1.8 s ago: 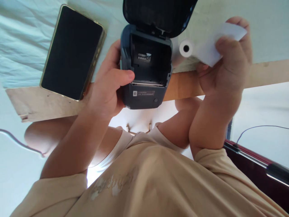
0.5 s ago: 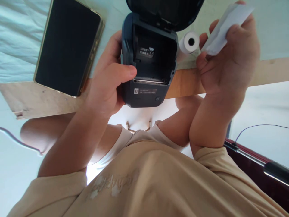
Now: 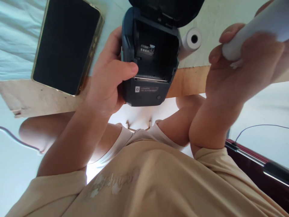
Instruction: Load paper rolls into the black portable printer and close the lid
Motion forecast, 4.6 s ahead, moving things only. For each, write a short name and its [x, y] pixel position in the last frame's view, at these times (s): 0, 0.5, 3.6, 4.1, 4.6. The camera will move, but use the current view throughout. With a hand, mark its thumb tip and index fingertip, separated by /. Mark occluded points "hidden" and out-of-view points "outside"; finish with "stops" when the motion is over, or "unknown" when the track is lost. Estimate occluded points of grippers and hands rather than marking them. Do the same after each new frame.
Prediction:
black portable printer: [151, 57] [147, 61] [138, 56] [145, 60] [146, 61]
thick white paper roll with wide black core: [201, 34] [162, 45] [136, 97] [143, 97] [143, 98]
left hand: [137, 68]/[141, 30] [137, 68]/[139, 28] [111, 66]/[126, 25] [124, 74]/[127, 39] [133, 75]/[140, 34]

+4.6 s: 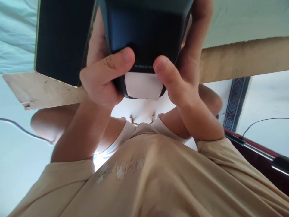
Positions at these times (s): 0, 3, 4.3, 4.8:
thick white paper roll with wide black core: [144, 84] [148, 45] hidden [233, 8]
right hand: [157, 62]/outside [157, 28]/[154, 26] unknown

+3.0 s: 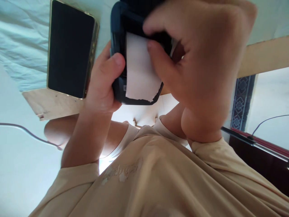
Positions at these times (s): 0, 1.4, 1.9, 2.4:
thick white paper roll with wide black core: [141, 60] hidden [223, 13] hidden

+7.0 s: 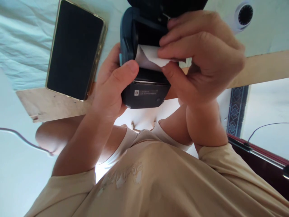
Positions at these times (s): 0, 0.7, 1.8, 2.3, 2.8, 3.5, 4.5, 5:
black portable printer: [145, 57] [153, 54] [153, 56] [151, 58] [155, 62] [154, 63] stops
thin white paper roll with narrow core: [151, 57] [152, 67] [157, 70] [154, 90] [154, 99] [152, 98] [152, 96] [152, 96]
left hand: [136, 63]/[141, 51] [154, 79]/[143, 51] [155, 85]/[144, 44] [155, 82]/[142, 43] [152, 88]/[145, 39] [149, 79]/[146, 44] [154, 76]/[144, 45] unknown
right hand: [167, 68]/[157, 59] [146, 101]/[143, 96] unknown

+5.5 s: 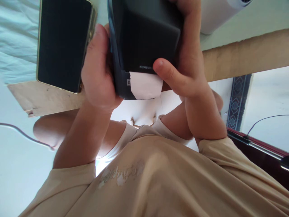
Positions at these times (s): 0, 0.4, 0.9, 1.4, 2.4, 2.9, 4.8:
black portable printer: [144, 45] [145, 45] [147, 44] [140, 41] [143, 48] [147, 48] [147, 50]
thick white paper roll with wide black core: [221, 12] [221, 12] [221, 12] [221, 12] [221, 12] [221, 12] [256, 2]
thin white paper roll with narrow core: [146, 85] [145, 85] [145, 83] [144, 48] [180, 41] [199, 38] [190, 38]
right hand: [162, 65]/outside [166, 67]/outside [163, 75]/outside outside/[178, 22] unknown

